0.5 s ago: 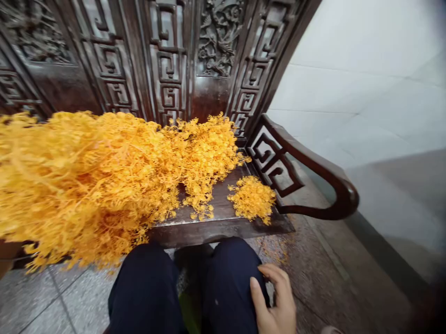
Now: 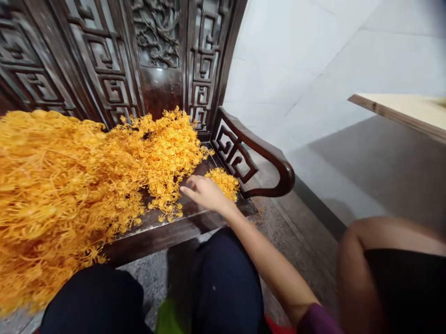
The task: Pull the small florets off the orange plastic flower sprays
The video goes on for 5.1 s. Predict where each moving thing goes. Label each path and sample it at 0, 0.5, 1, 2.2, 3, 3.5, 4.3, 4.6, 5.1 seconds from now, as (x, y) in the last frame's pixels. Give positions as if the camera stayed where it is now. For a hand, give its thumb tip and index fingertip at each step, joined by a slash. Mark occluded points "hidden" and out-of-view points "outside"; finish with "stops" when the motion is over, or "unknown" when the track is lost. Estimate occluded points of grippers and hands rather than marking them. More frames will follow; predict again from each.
orange plastic flower spray: (166, 197) (171, 189) (176, 193) (164, 181) (163, 170) (167, 169) (171, 171) (165, 175) (171, 177)
right hand: (182, 189)/(188, 189) (168, 172)/(175, 177) (174, 172)/(179, 175) (168, 173)/(174, 171) (170, 176)/(182, 176) (171, 174)/(172, 175) (201, 154)/(203, 158) (185, 165)/(187, 171) (181, 176)/(180, 161)

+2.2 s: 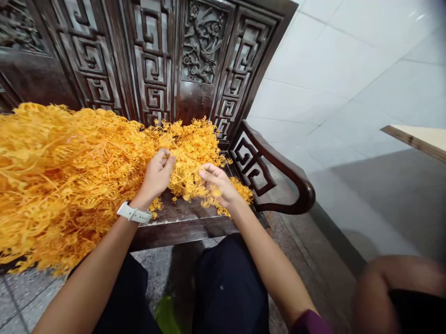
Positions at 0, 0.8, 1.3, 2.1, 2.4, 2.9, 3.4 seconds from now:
orange plastic flower spray: (190, 181) (190, 170) (194, 170) (197, 172) (192, 175) (198, 178) (193, 195)
right hand: (199, 174)/(201, 173) (199, 177)/(207, 179) (201, 175)/(198, 176) (229, 161)/(229, 165) (214, 169)/(213, 174) (211, 178)/(209, 165) (211, 173)/(213, 179)

